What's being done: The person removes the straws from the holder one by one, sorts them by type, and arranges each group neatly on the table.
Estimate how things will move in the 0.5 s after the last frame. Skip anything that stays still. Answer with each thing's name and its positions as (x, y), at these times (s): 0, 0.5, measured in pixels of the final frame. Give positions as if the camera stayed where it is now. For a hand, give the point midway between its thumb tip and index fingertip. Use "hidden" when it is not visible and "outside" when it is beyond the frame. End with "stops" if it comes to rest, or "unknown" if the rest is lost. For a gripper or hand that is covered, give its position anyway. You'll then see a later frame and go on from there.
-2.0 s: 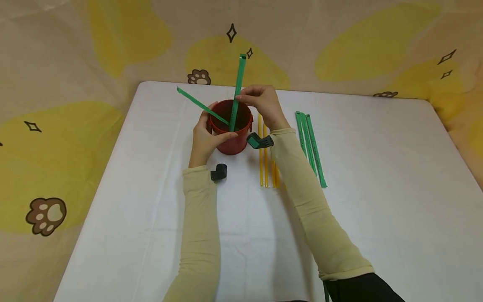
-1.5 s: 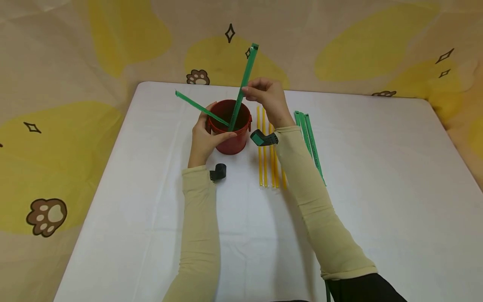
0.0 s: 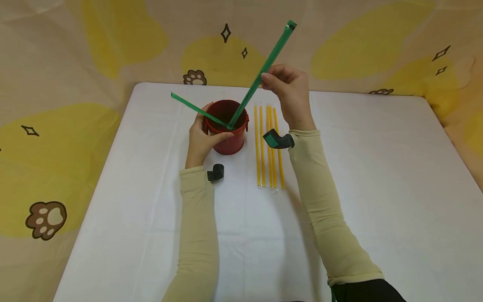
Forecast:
green wrapped straw: (260, 75) (275, 70)
right hand: (260, 75) (276, 71)

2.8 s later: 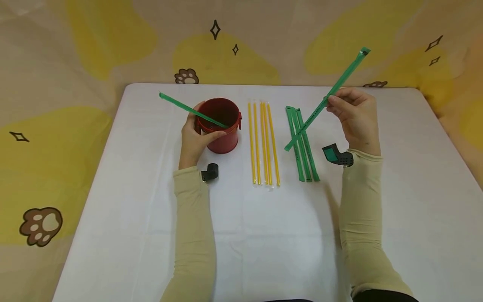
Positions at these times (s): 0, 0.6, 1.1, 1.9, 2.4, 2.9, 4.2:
green wrapped straw: (327, 100) (336, 109) (332, 122) (321, 137) (317, 139) (316, 141) (315, 143)
right hand: (328, 96) (339, 103) (334, 115) (319, 125) (314, 128) stops

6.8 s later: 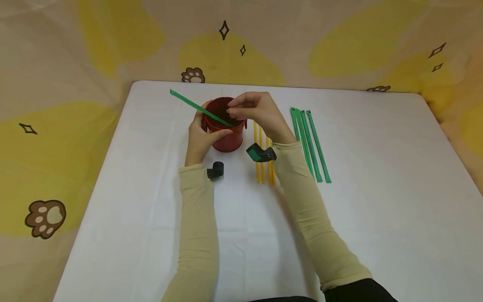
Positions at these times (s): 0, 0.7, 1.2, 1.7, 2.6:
green wrapped straw: (202, 110) (202, 110) (201, 114) (202, 109) (211, 97)
right hand: (227, 109) (203, 110) (198, 113) (199, 112) (209, 103)

